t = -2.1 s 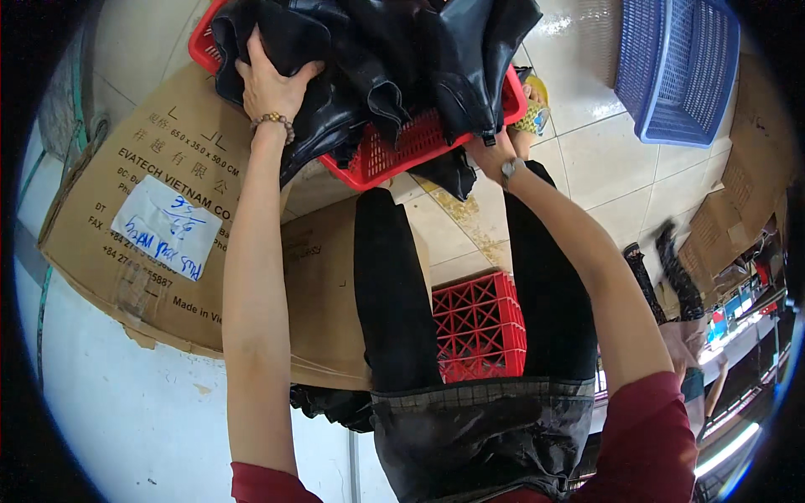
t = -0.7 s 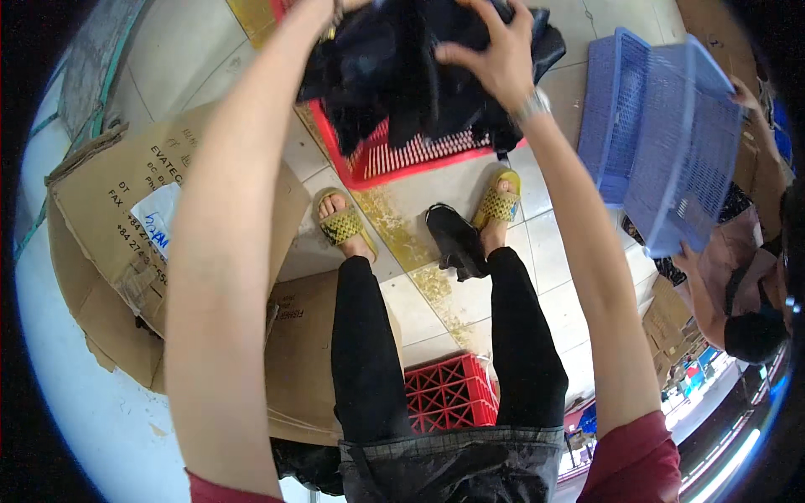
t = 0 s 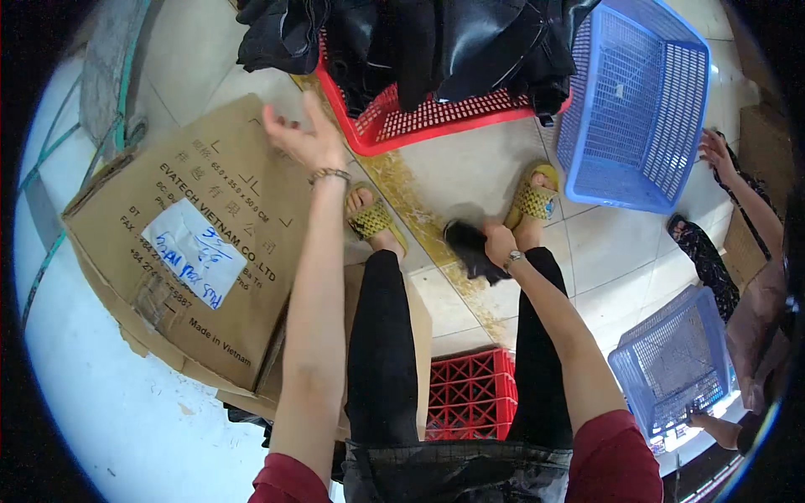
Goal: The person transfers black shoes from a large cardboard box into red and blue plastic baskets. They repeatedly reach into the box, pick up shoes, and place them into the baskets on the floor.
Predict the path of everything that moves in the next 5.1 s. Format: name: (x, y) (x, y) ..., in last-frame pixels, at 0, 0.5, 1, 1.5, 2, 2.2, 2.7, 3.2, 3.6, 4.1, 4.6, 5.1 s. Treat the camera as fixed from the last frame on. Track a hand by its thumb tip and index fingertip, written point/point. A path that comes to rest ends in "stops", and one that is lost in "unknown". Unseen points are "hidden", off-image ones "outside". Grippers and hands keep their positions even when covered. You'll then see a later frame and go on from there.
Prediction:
pile of black boot uppers: (428, 44) (409, 40) (296, 12) (296, 12) (296, 12) (296, 12) (296, 12) (296, 12) (296, 12) (296, 12) (296, 12) hidden
single black boot upper: (475, 250) (439, 261) (403, 265) (498, 39) (498, 39) (498, 39) hidden hidden hidden hidden hidden hidden
blue plastic basket: (633, 107) (633, 107) (633, 107) (633, 107) (619, 174) (592, 235) (542, 232) stops
small bunch of black boot uppers: hidden hidden hidden hidden hidden hidden (180, 296) (180, 296) (188, 275) (178, 317) (90, 365) hidden
left hand: (309, 91)/(265, 108) outside (277, 121)/(254, 98) (351, 267)/(340, 239) (317, 405)/(313, 399) (253, 426)/(245, 422) (213, 390)/(200, 382) (202, 314)/(169, 311) (202, 292)/(170, 282) (186, 335)/(178, 330) (129, 438)/(125, 377) (169, 382)/(109, 326)
right hand: (487, 242)/(481, 223) (455, 279)/(447, 240) (438, 262)/(431, 258) (564, 102)/(587, 85) (579, 246)/(594, 226) (552, 292)/(567, 259) (213, 369)/(198, 357) (252, 348)/(245, 337) (245, 365)/(233, 357) (220, 110)/(204, 93) (269, 242)/(274, 199) (380, 37)/(401, 24)

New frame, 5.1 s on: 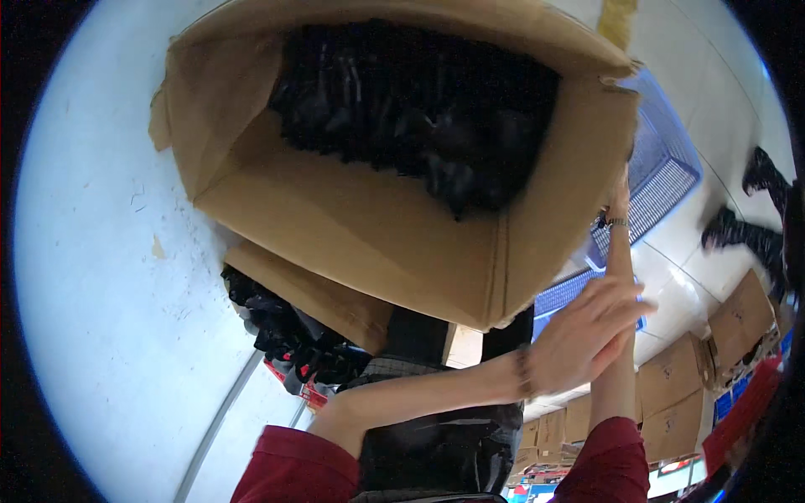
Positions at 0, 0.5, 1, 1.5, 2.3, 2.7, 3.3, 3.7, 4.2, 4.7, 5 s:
bunch of black boot uppers: (314, 88) (314, 88) (315, 103) (311, 104) (303, 99) (274, 101) (342, 328) (654, 220) (630, 111) stops
single black boot upper: hidden hidden hidden hidden hidden hidden hidden (435, 154) (437, 143) (280, 166) (194, 135)
bunch of black boot uppers: hidden hidden hidden hidden hidden hidden hidden hidden (483, 147) (457, 158) (431, 151)
left hand: (618, 336)/(648, 304) (293, 143)/(291, 126) (309, 72)/(285, 57) (313, 77)/(289, 62) (303, 87)/(282, 76) (280, 94)/(271, 88) (330, 348)/(310, 301) (618, 251)/(607, 199) (441, 163)/(412, 137) (259, 176)/(233, 150) (185, 154)/(158, 140)
right hand: (631, 182)/(633, 176) (650, 233)/(635, 202) (370, 123)/(367, 111) (325, 106)/(321, 78) (326, 102)/(342, 91) (325, 78)/(333, 76) (524, 300)/(491, 190) (653, 237)/(673, 208) (645, 185)/(656, 170) (437, 185)/(504, 163) (424, 165)/(462, 157)

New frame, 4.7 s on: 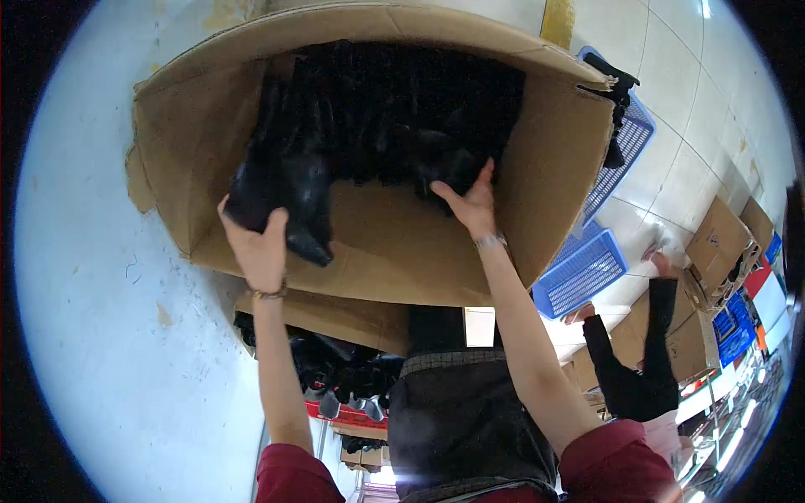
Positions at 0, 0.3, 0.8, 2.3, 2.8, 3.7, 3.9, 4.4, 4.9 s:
single black boot upper: (283, 195) (181, 179) (258, 83) stops
bunch of black boot uppers: (453, 157) (428, 155) (472, 145) (517, 185) (602, 168) hidden hidden hidden hidden
large bunch of black boot uppers: hidden hidden hidden hidden (444, 123) (444, 123) (420, 115) (401, 116) (403, 108)
left hand: (278, 209)/(243, 186) (186, 200)/(151, 190) (309, 234)/(312, 218) (442, 220)/(432, 180) (636, 278)/(649, 251) (454, 148)/(443, 121) (407, 130)/(392, 104) (371, 112)/(348, 100) (386, 117)/(376, 98)
right hand: (439, 185)/(494, 155) (424, 169)/(455, 156) (458, 165)/(478, 147) (533, 244)/(575, 209) (597, 172)/(629, 169) (465, 111)/(487, 102) (439, 111)/(462, 100) (397, 101)/(445, 72) (408, 97)/(434, 95)

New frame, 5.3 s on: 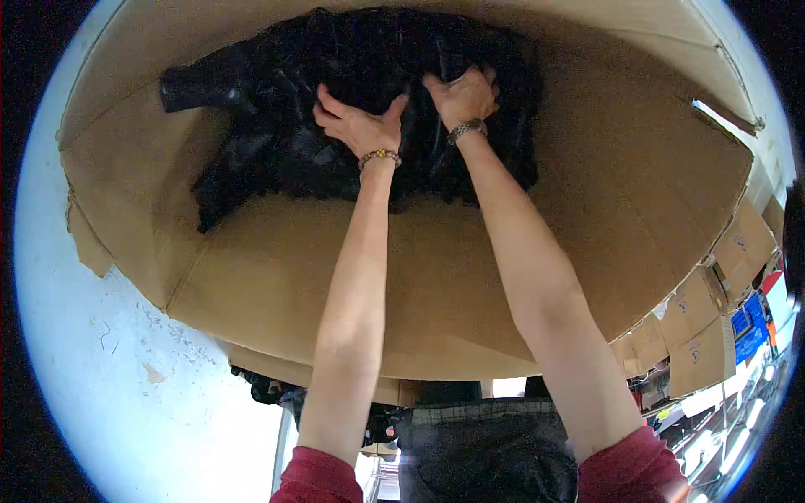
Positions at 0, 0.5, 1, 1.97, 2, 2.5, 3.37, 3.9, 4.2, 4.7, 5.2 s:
blue plastic basket: (644, 285) (644, 285) (644, 285) (644, 285) (644, 285) (612, 274) (677, 292) stops
large bunch of black boot uppers: (409, 94) (406, 86) hidden (671, 152) (664, 142) (766, 162) (766, 162) (766, 162) hidden hidden hidden
bunch of black boot uppers: hidden hidden hidden hidden hidden hidden (469, 159) (470, 129) (481, 129) (478, 132) (460, 129)
left hand: (396, 102)/(316, 89) (368, 95)/(318, 85) outside (693, 127)/(697, 92) (700, 122)/(706, 91) (751, 158)/(745, 141) (409, 207)/(411, 184) (436, 162)/(436, 136) (450, 155)/(435, 136) (429, 154)/(416, 130) (448, 154)/(415, 135)
right hand: (422, 80)/(465, 75) (427, 80)/(472, 67) outside/(677, 470) (702, 158)/(700, 157) (713, 158)/(711, 156) (573, 245)/(583, 245) (538, 244)/(550, 214) (488, 161)/(524, 132) (488, 160)/(539, 139) (485, 150)/(530, 133) (476, 141)/(505, 146)

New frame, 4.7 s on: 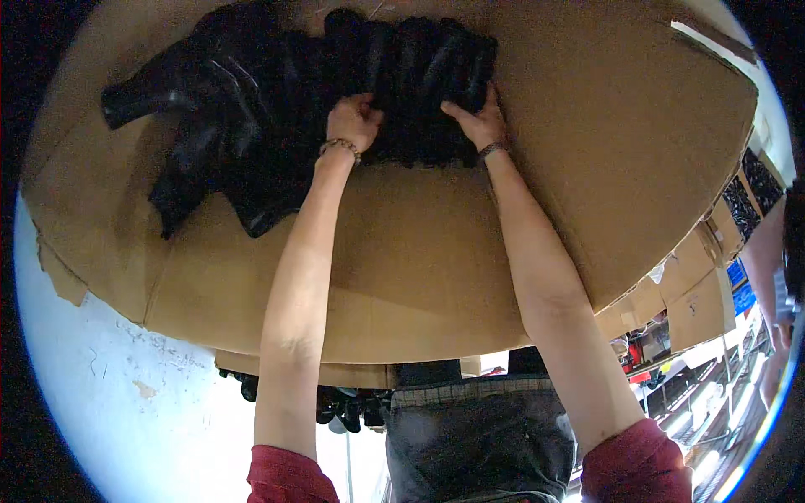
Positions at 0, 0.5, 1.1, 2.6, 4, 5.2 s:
bunch of black boot uppers: (425, 86) (407, 86) (442, 104) hidden hidden hidden
bunch of black boot uppers: hidden hidden hidden (282, 139) (336, 87) (354, 88)
left hand: (378, 117)/(363, 95) (400, 114)/(364, 100) (399, 234)/(324, 149) (281, 182)/(261, 140) (255, 173)/(265, 152) (358, 179)/(342, 139)
right hand: (439, 105)/(488, 83) (428, 97)/(463, 100) (500, 139)/(505, 141) (605, 98)/(589, 36) (329, 67)/(367, 11) (331, 129)/(395, 87)

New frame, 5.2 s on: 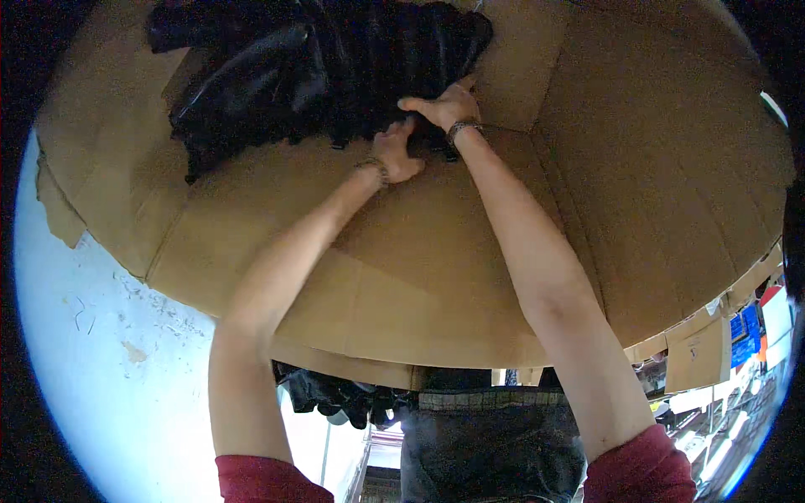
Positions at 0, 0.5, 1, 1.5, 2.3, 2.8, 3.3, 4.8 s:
bunch of black boot uppers: (428, 69) (422, 66) (407, 117) (667, 191) hidden hidden hidden (601, 178)
bunch of black boot uppers: (296, 75) (296, 75) (296, 75) (296, 75) (296, 75) (359, 49) (348, 56) (642, 208)
left hand: (417, 163)/(407, 118) (382, 153)/(363, 106) (378, 313)/(372, 268) (433, 308)/(441, 279) (220, 68)/(184, 44) (307, 13)/(282, 12) (341, 24)/(306, 4) (617, 394)/(636, 360)
right hand: (399, 105)/(471, 78) (400, 104)/(454, 65) (566, 328)/(582, 249) (642, 229)/(670, 214) (419, 128)/(433, 77) (401, 17)/(423, 8) (344, 12)/outside (610, 227)/(641, 252)

